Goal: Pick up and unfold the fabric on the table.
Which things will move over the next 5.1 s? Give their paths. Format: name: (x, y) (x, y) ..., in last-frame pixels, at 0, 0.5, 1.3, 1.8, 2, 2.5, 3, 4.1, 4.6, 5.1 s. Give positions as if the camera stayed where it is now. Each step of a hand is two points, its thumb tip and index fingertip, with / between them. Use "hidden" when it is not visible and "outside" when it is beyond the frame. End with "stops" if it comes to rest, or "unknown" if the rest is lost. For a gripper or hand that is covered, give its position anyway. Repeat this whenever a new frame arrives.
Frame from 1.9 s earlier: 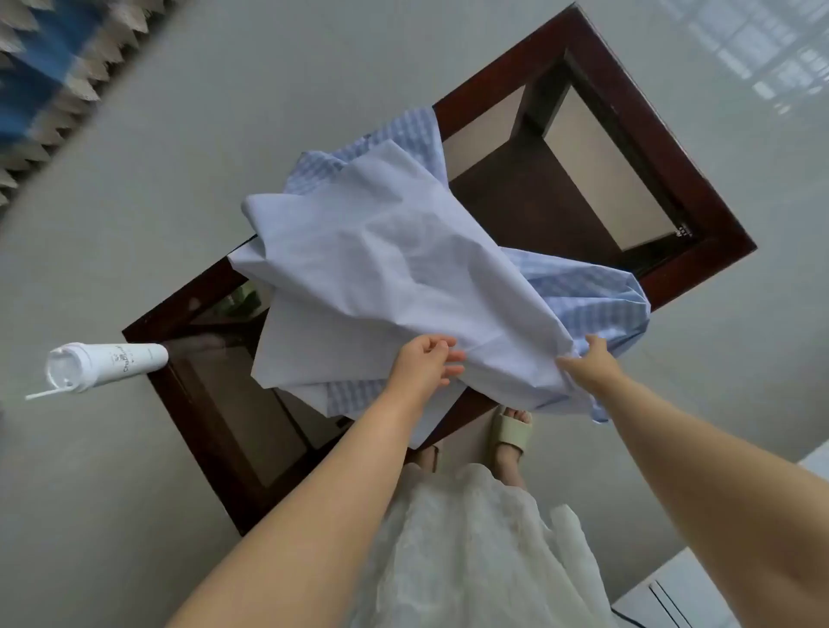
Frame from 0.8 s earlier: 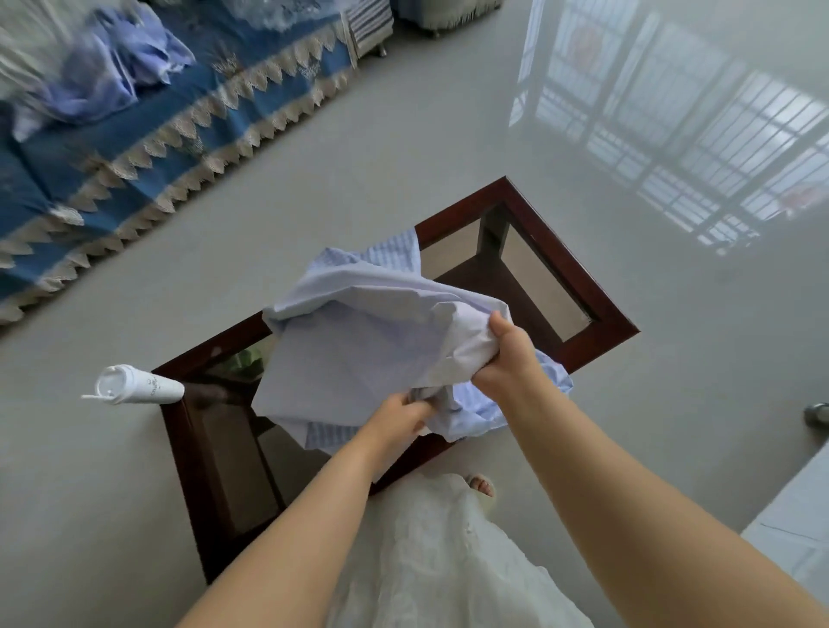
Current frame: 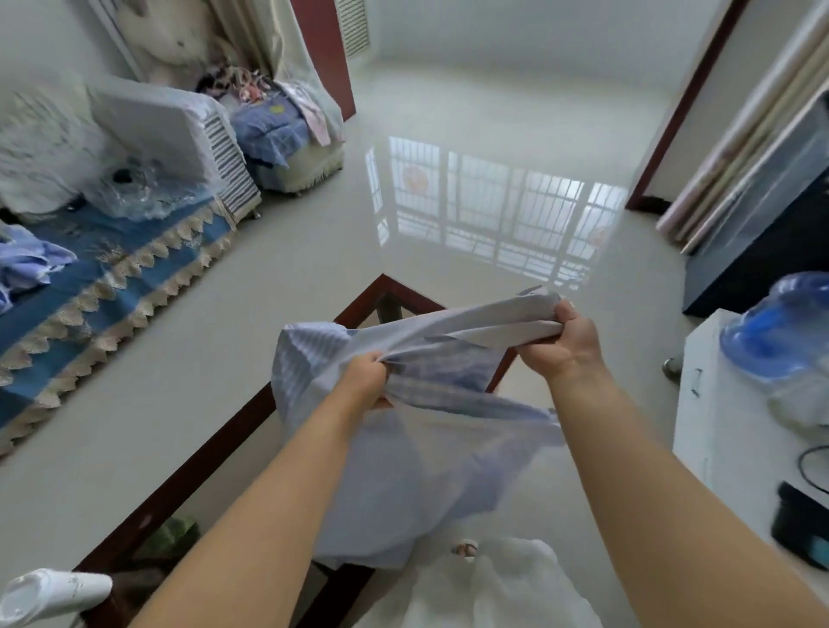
blue and white checkered fabric: (408, 414) (495, 548) outside outside outside (710, 622) (698, 549) (704, 525) (694, 525) (722, 596)
left hand: (381, 366)/(405, 363) (558, 473)/(567, 368) outside (809, 435)/(775, 426) outside (782, 443)/(770, 435) (720, 345)/(685, 235) (775, 349)/outside (690, 369)/(694, 294) (775, 502)/(743, 481)
right hand: (547, 291)/(532, 290) (622, 451)/(605, 453) outside outside outside (769, 582)/(766, 558) outside/(805, 521) outside/(827, 573) outside/(818, 504) (813, 510)/(825, 506)

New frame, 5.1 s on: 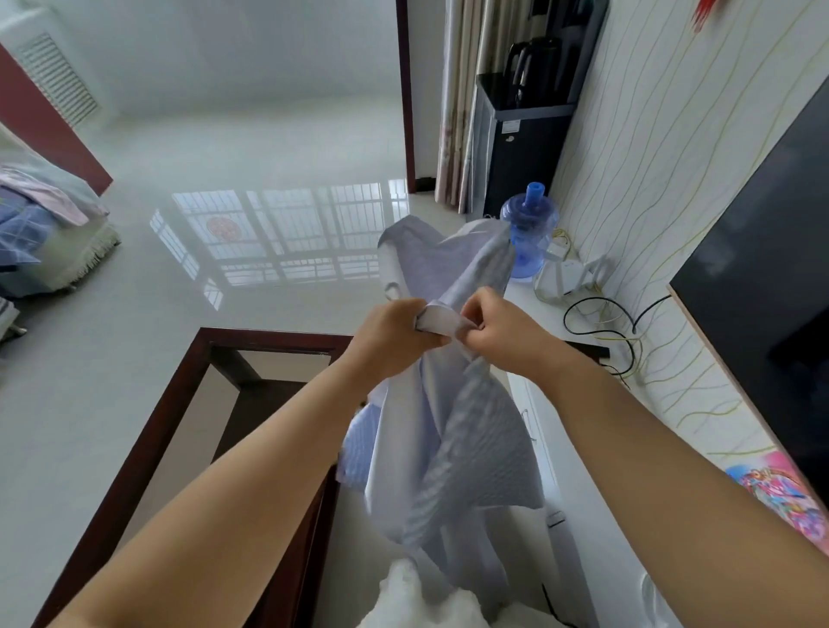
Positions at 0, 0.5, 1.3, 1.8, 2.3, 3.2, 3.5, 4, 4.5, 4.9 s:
blue and white checkered fabric: (440, 408) (434, 405) (413, 393) (427, 426) (425, 407) (449, 446) (468, 456) (465, 466) (475, 462) (457, 450)
left hand: (447, 336)/(428, 333) (435, 306)/(412, 314) (365, 274)/(348, 273) (441, 323)/(379, 291) (410, 372)/(386, 346) (457, 381)/(473, 380) (489, 408)/(479, 392) (491, 386)/(497, 380) (480, 363)/(483, 363) (468, 336)/(465, 341)
right hand: (455, 328)/(462, 323) (511, 397)/(512, 406) (534, 434)/(529, 446) (404, 371)/(419, 345) (440, 337)/(460, 363) (471, 363)/(477, 359) (482, 364)/(482, 365) (493, 374)/(494, 372) (531, 375)/(528, 371) (514, 358)/(504, 364)

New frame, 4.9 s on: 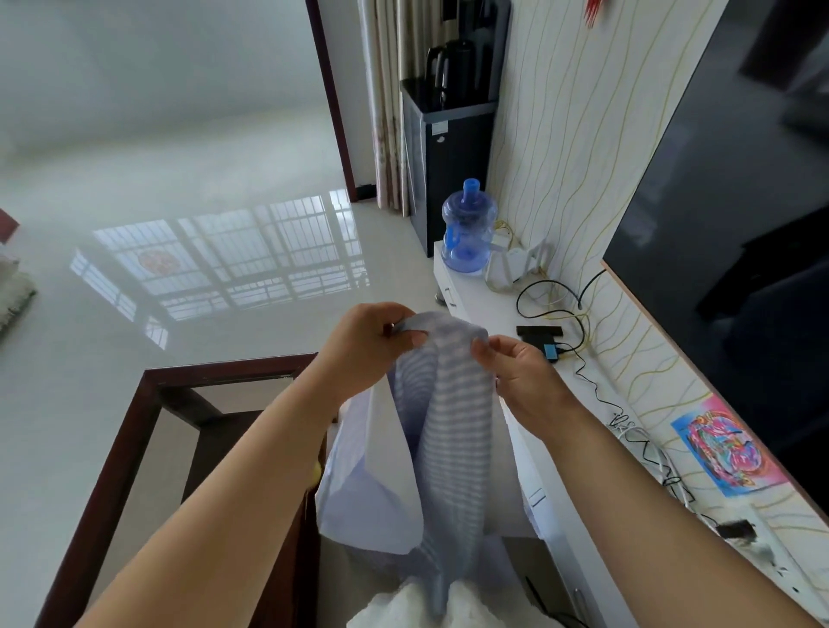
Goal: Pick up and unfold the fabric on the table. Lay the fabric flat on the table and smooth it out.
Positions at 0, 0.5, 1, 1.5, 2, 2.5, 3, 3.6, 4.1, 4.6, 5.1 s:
blue and white checkered fabric: (427, 447) (411, 455) (410, 472) (406, 474) (413, 445) (401, 440) (405, 435) (392, 385) (407, 368) stops
left hand: (422, 334)/(420, 339) (406, 361)/(409, 358) (394, 375)/(401, 371) (394, 380)/(395, 377) (374, 394)/(349, 377) (365, 383)/(333, 361) (355, 412)/(333, 395) (270, 254)/(253, 256) (273, 253)/(266, 249) (275, 280)/(271, 289) (272, 243)/(269, 243)
right hand: (468, 348)/(460, 355) (447, 321)/(440, 313) (435, 344)/(438, 340) (432, 340)/(436, 339) (399, 269)/(401, 265) (376, 253)/(377, 248) (392, 241)/(396, 233) (527, 147)/(532, 152) (542, 169)/(544, 170) (537, 161)/(536, 165) (546, 162)/(546, 170)

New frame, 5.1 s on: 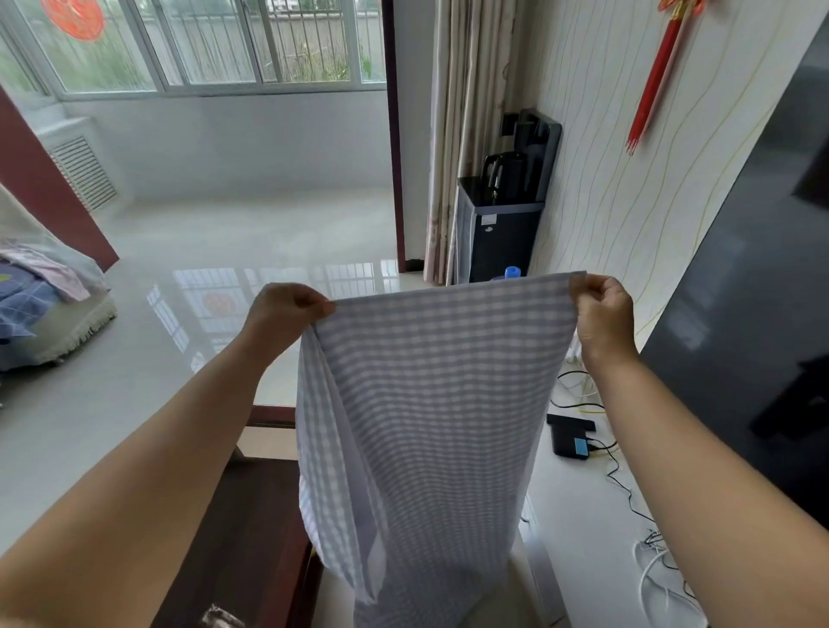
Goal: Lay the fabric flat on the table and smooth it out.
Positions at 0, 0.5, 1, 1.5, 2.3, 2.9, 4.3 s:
blue and white checkered fabric: (427, 434) (428, 423) (414, 469) (420, 493) (449, 447) (429, 451) (398, 393)
left hand: (334, 309)/(331, 309) (339, 271)/(337, 275) (379, 305)/(369, 330) (430, 353)/(434, 353) (453, 444)/(412, 399) (396, 414)/(378, 395) (311, 230)/(318, 234)
right hand: (573, 271)/(573, 278) (596, 263)/(594, 269) (449, 379)/(448, 379) (436, 361)/(436, 367) (431, 276)/(432, 278) (432, 285)/(428, 288) (535, 299)/(527, 301)

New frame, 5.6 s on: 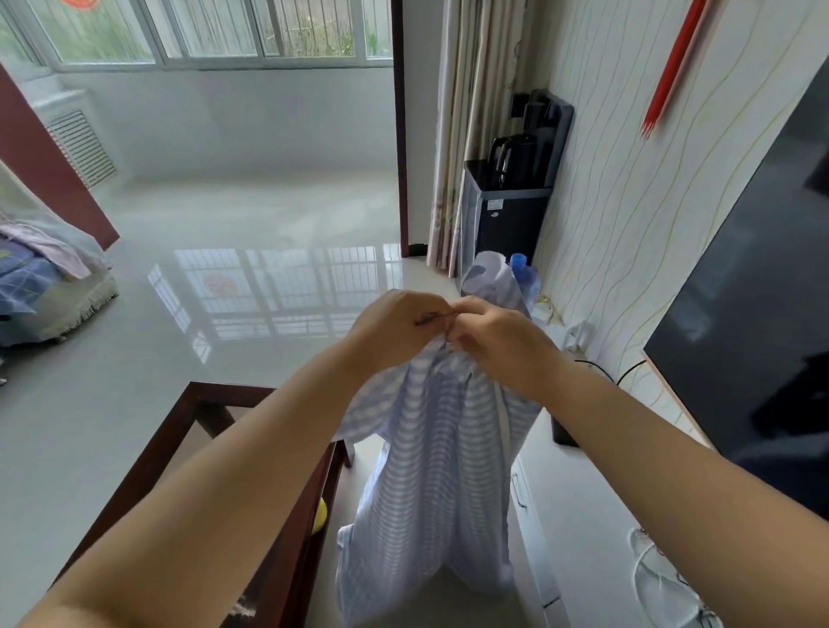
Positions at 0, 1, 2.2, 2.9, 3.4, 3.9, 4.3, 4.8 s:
blue and white checkered fabric: (440, 447) (461, 450) (493, 446) (478, 432) (469, 408) (447, 454) (424, 482) (429, 522)
left hand: (445, 317)/(451, 323) (419, 345)/(451, 305) (427, 350)/(407, 341) (381, 311)/(362, 304) (343, 288)/(337, 296) (455, 307)/(449, 325) (451, 349)/(462, 350) (441, 367)/(458, 360)
right hand: (458, 336)/(444, 334) (475, 351)/(471, 347) (589, 288)/(583, 299) (573, 304)/(569, 310) (597, 284)/(595, 291) (469, 321)/(468, 324) (453, 343)/(450, 340) (442, 362)/(442, 354)

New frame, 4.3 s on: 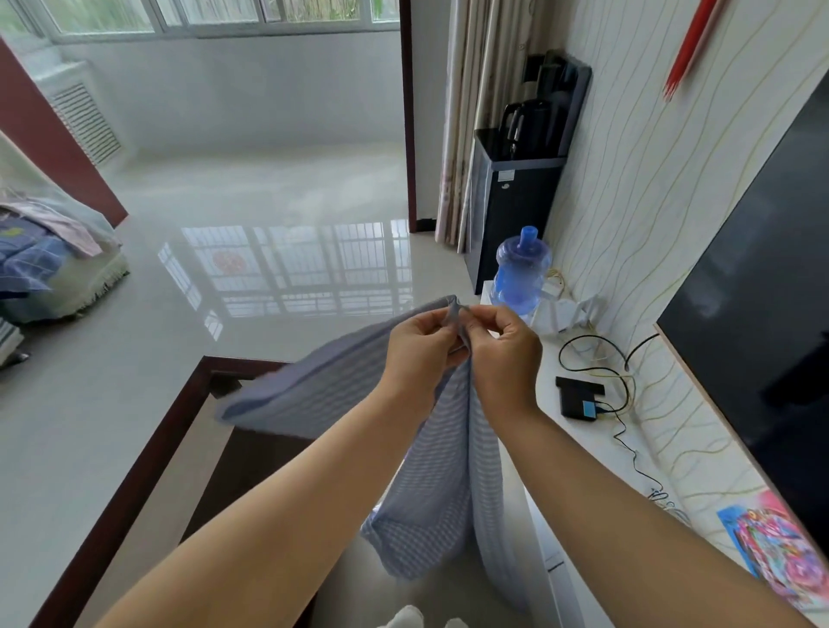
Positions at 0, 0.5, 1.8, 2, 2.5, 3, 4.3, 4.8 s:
blue and white checkered fabric: (434, 447) (439, 485) (437, 454) (433, 428) (441, 358) (450, 356) (465, 392) (478, 391)
left hand: (461, 317)/(473, 318) (450, 335)/(469, 327) (439, 334)/(421, 318) (410, 363)/(391, 351) (396, 221)/(379, 229) (373, 260)/(347, 274) (339, 416)/(330, 399) (357, 426)/(359, 419)
right hand: (463, 310)/(460, 307) (452, 330)/(452, 322) (467, 308)/(464, 309) (486, 286)/(483, 290) (592, 246)/(585, 248) (597, 222)/(590, 220) (559, 233)/(549, 217) (565, 250)/(555, 229)

